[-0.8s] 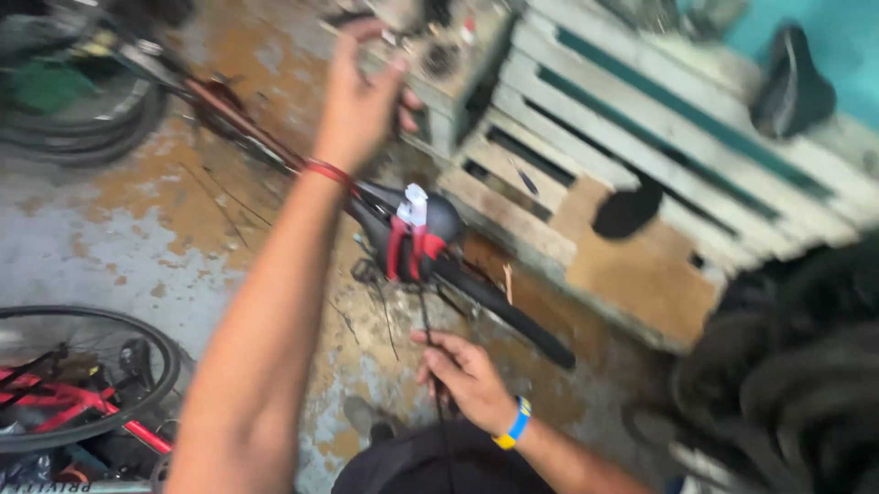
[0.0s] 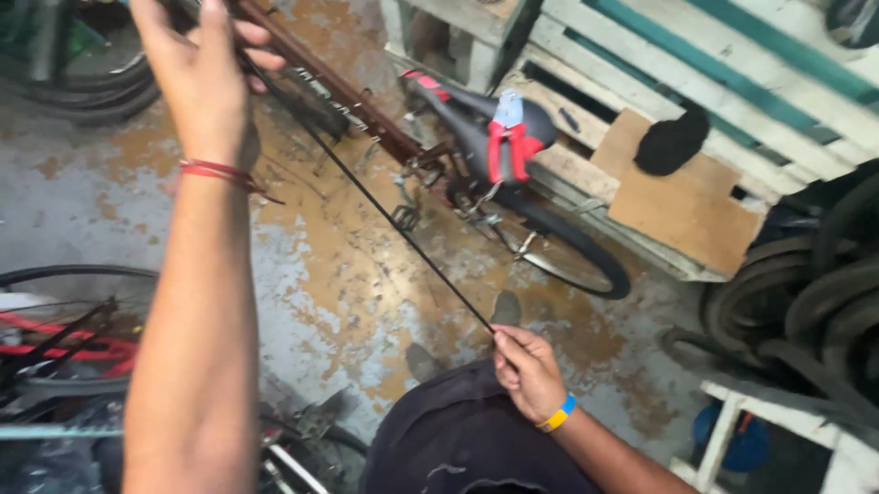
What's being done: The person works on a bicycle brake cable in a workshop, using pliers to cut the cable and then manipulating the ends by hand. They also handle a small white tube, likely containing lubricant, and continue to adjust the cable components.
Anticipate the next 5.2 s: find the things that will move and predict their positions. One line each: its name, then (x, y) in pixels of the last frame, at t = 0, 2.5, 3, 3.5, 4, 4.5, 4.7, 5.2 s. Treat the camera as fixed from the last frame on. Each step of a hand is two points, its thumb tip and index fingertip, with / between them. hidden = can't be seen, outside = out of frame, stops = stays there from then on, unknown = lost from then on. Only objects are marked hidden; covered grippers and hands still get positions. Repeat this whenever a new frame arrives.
black brake cable housing: (374, 203) (86, 197) (48, 170) outside outside outside outside outside
left hand: (211, 4)/outside outside outside outside outside outside outside outside
right hand: (498, 338)/(489, 329) (260, 251)/(263, 252) (221, 225)/(232, 228) (93, 207)/(101, 207) outside/(5, 95) outside outside outside

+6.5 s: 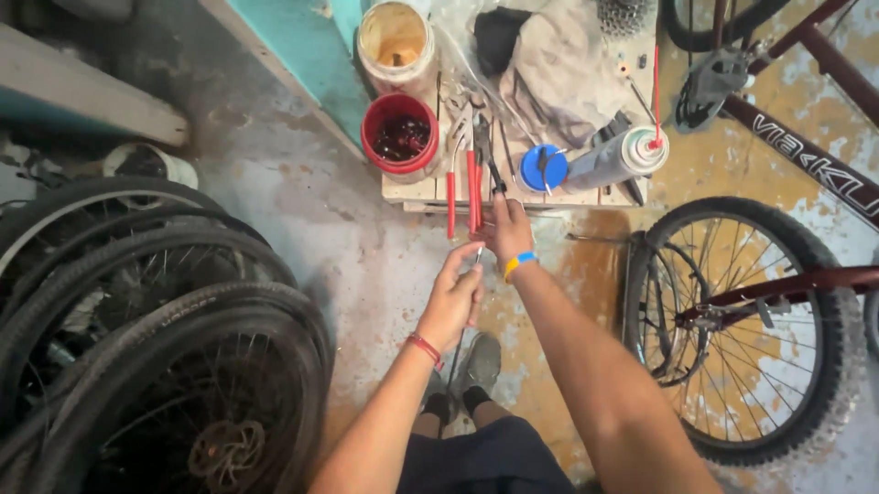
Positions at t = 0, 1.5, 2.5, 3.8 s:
black brake cable housing: (455, 360) outside outside outside
cutting pliers with red and black handles: (490, 167) outside outside outside
left hand: (477, 267)/(481, 246) (622, 423)/(646, 392) (636, 426)/(661, 402) (655, 427)/(686, 403)
right hand: (496, 192)/(489, 201) outside outside/(667, 454) outside

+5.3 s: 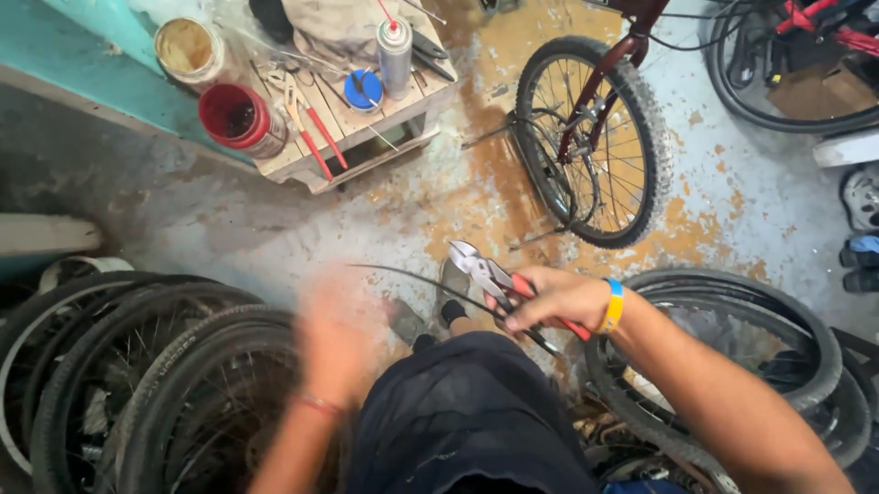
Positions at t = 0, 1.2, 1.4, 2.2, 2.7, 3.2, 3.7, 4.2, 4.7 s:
black brake cable housing: (446, 288) (398, 350) (421, 330) (393, 351) (391, 343) (389, 345) (377, 333) (340, 263) (368, 236)
cutting pliers with red and black handles: (503, 285) (531, 269) (531, 266) (532, 268) (531, 265) (527, 262) (509, 244) (335, 112) (336, 112)
left hand: (386, 299)/(343, 266) (478, 253)/(489, 229) (479, 255)/(492, 234) (481, 260)/(494, 242) (478, 257)/(490, 240) (473, 255)/(486, 238) (434, 237)/(445, 213) (346, 247)/(343, 226) (374, 235)/(378, 219)
right hand: (501, 331)/(500, 311) (536, 299)/(532, 295) (543, 296)/(541, 290) (536, 294)/(531, 288) (538, 288)/(515, 256) (539, 285)/(514, 251) (519, 271)/(508, 259) (344, 133)/(339, 110) (379, 199)/(366, 194)

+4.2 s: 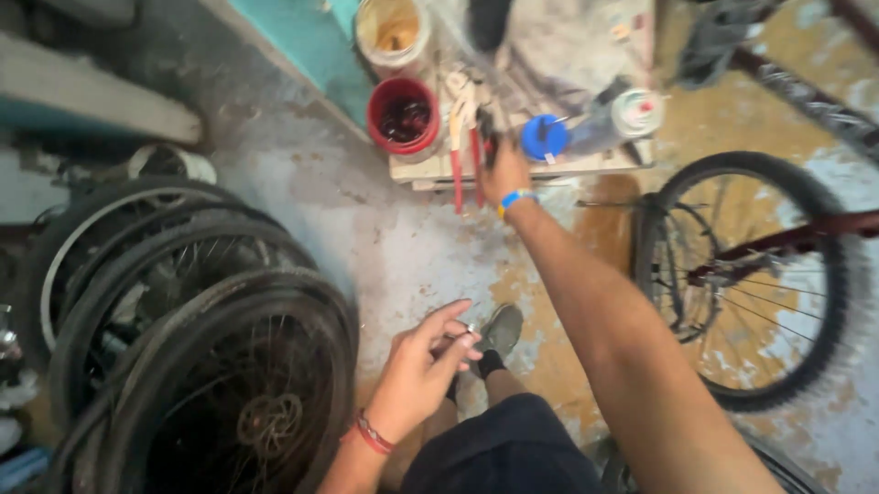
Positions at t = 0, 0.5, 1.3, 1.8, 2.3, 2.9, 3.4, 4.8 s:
black brake cable housing: (450, 351) (512, 361) outside outside outside outside outside (818, 306)
left hand: (467, 339)/(470, 306) (521, 366)/(530, 343) outside outside outside outside outside (814, 320)/(805, 312)
right hand: (488, 164)/(496, 138) (513, 279)/(499, 264) outside outside outside outside outside (757, 268)/(752, 263)

